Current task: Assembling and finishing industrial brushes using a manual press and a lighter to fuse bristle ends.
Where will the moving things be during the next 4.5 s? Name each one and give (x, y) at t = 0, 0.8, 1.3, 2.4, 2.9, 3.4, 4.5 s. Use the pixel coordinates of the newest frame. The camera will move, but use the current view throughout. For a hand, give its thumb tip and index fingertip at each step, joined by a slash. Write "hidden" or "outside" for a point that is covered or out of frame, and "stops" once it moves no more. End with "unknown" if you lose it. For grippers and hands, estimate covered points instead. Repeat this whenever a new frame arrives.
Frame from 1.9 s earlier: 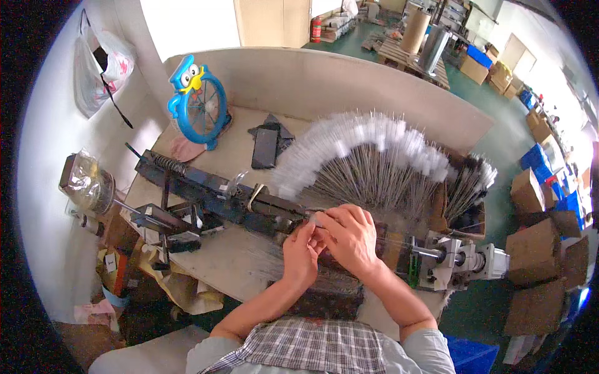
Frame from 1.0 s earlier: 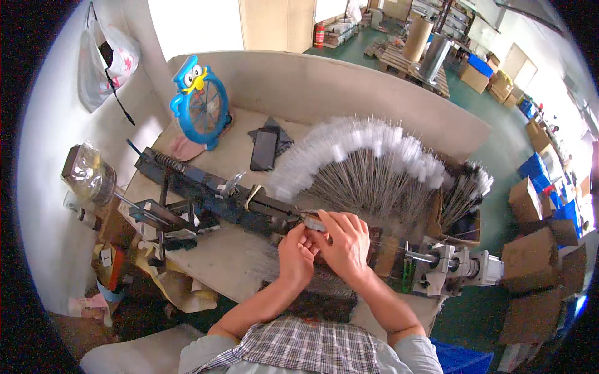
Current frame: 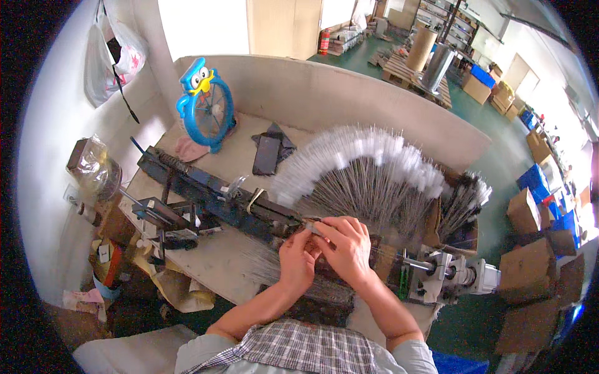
white lever handle: hidden hidden hidden (298, 257) (298, 257) (277, 240) (302, 242)
white-bristled wire brush: (314, 228) (314, 226) (318, 226) (340, 235) (340, 235) (340, 235) hidden
thin folded metal wire: hidden hidden hidden hidden (365, 287) hidden (333, 242)
left hand: (305, 229)/(311, 234) (312, 234)/(313, 229) (287, 226)/(309, 224) (140, 240)/(149, 242) (252, 258)/(259, 258) (261, 232)/(286, 249) (330, 267)/(331, 257)
right hand: (320, 239)/(318, 225) (326, 242)/(327, 229) (330, 242)/(337, 232) (372, 293)/(373, 289) (383, 296)/(380, 290) (385, 303)/(384, 295) (348, 248)/(349, 245)

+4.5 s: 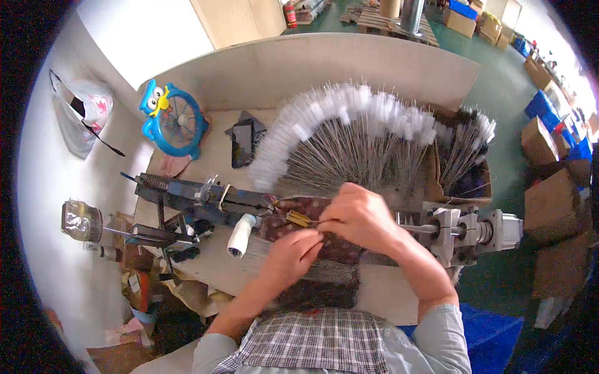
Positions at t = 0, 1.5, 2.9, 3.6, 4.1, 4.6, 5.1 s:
small yellow brass tool: (299, 219) (304, 234) (331, 212) (304, 205) (301, 211) hidden hidden
white-bristled wire brush: hidden hidden (309, 218) (295, 208) (293, 208) stops
thin folded metal wire: (309, 223) (340, 216) (340, 216) hidden hidden hidden hidden
left hand: (320, 247)/(319, 236) (255, 236)/(256, 233) (297, 229)/(305, 233) (290, 215)/(294, 218) (288, 215)/(295, 221) (266, 215)/(284, 213) (288, 216)/(291, 216)
right hand: (327, 225)/(330, 221) (311, 238)/(307, 227) (342, 215)/(342, 205) (314, 203)/(316, 196) (299, 206)/(301, 202) (285, 221)/(289, 205) (299, 222)/(292, 210)

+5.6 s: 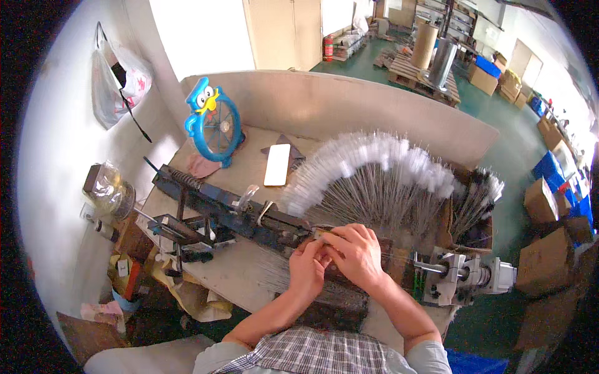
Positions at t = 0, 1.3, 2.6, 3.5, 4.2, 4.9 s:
white lever handle: hidden hidden (297, 249) (313, 265) stops
white-bristled wire brush: (318, 237) (318, 236) (337, 239) (337, 239) (337, 239) (343, 236)
thin folded metal wire: hidden hidden hidden (367, 289) (382, 270) (400, 245)
left hand: (318, 240)/(319, 237) (321, 240)/(322, 239) (290, 258)/(296, 249) (219, 266)/(226, 266) (269, 263)/(289, 276) (371, 249)/(371, 248)
right hand: (332, 249)/(328, 237) (334, 247)/(333, 236) (363, 283)/(363, 276) (386, 295)/(385, 291) (442, 289)/(440, 281) (409, 251)/(409, 243)

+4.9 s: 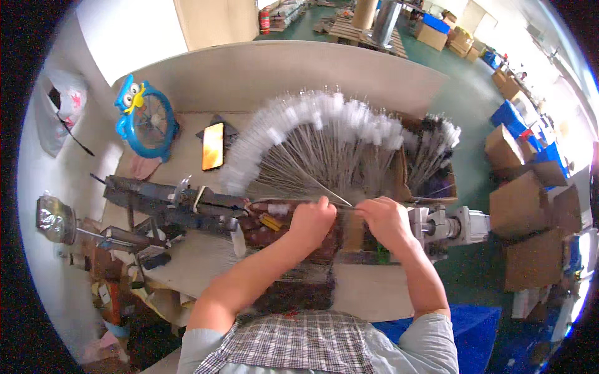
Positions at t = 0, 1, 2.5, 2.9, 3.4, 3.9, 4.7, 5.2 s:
white lever handle: (238, 241) (257, 240) (246, 238) stops
small yellow brass tool: (271, 223) hidden (275, 240) (296, 215) (277, 209) (271, 216) (269, 218) hidden
white-bristled wire brush: hidden hidden (171, 246) (279, 217) (258, 210) (250, 215) (251, 214) (246, 214)
thin folded metal wire: (344, 209) (319, 225) (254, 220) (254, 220) hidden hidden hidden hidden
left hand: (323, 216)/(322, 215) (266, 243)/(256, 249) (175, 246)/(178, 247) (281, 223)/(289, 224) (259, 217)/(267, 218) (255, 214)/(276, 219) (264, 217)/(266, 214) (256, 219)/(264, 218)
right hand: (362, 212)/(360, 204) (258, 214)/(261, 210) (289, 241)/(281, 230) (307, 218)/(305, 206) (290, 211)/(291, 202) (273, 211)/(274, 206) (281, 223)/(278, 212) (273, 223)/(266, 210)

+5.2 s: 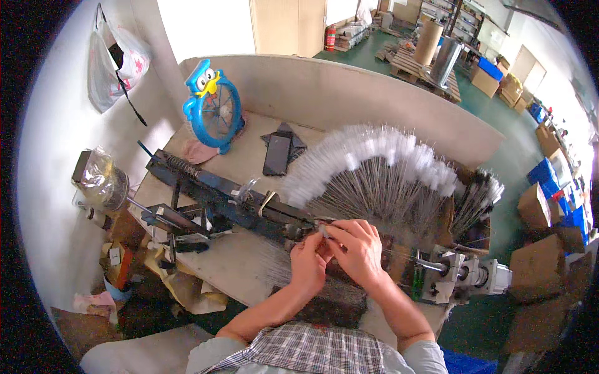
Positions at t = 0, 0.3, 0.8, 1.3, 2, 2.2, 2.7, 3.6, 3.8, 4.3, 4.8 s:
white lever handle: (313, 251) (313, 251) (313, 251) (313, 251) (313, 251) (313, 251) (313, 251) (313, 251) (313, 251) (276, 240) (279, 237)
white-bristled wire brush: (324, 230) (327, 230) (329, 231) (326, 230) (331, 231) (331, 231) (345, 231) (345, 231) (345, 231) (345, 231) (375, 192)
thin folded metal wire: hidden hidden hidden hidden hidden hidden hidden hidden hidden (386, 289) (409, 257)
left hand: (316, 234)/(323, 234) (320, 235)/(326, 233) (324, 236)/(327, 232) (319, 235)/(326, 231) (320, 232)/(328, 231) (297, 228)/(322, 228) (304, 241)/(317, 236) (202, 256)/(211, 259) (291, 259)/(298, 260) (255, 248)/(280, 266) (397, 256)/(401, 250)
right hand: (332, 242)/(331, 228) (333, 241)/(334, 224) (340, 244)/(341, 232) (335, 242)/(333, 231) (340, 244)/(344, 230) (353, 245)/(357, 233) (363, 257)/(366, 251) (381, 295)/(380, 289) (378, 297)/(374, 289) (410, 294)/(408, 283) (423, 245)/(423, 238)

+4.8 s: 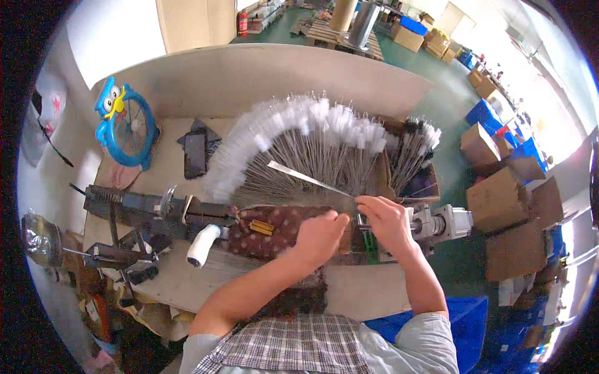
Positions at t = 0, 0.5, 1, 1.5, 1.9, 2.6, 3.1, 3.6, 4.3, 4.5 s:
white lever handle: (203, 245) (203, 245) (210, 249) (249, 251) (242, 249) (240, 251) (240, 251) (240, 251) hidden hidden
small yellow brass tool: (262, 227) (262, 227) (262, 227) (262, 227) (262, 227) (262, 227) (279, 227) (301, 226) (263, 222) (261, 225)
white bristle tuft: hidden hidden hidden hidden hidden (163, 258) (169, 259) (284, 222) (255, 219) (253, 220)
thin folded metal wire: (354, 223) (261, 235) (323, 226) (322, 225) (322, 225) (322, 225) (322, 225) (322, 225) hidden hidden
left hand: (340, 226)/(342, 218) (279, 268)/(276, 255) (203, 233)/(230, 238) (252, 244)/(251, 244) (248, 254)/(237, 247) (159, 260)/(167, 262) (170, 263)/(175, 265) (282, 228)/(288, 229) (253, 226)/(262, 228) (246, 224)/(265, 229)
right hand: (364, 209)/(361, 201) (285, 236)/(286, 229) (244, 222)/(248, 219) (278, 259)/(268, 254) (256, 202)/(255, 202) (250, 201)/(250, 194) (278, 253)/(277, 242) (310, 226)/(308, 217) (266, 219)/(266, 213) (265, 219)/(265, 213)

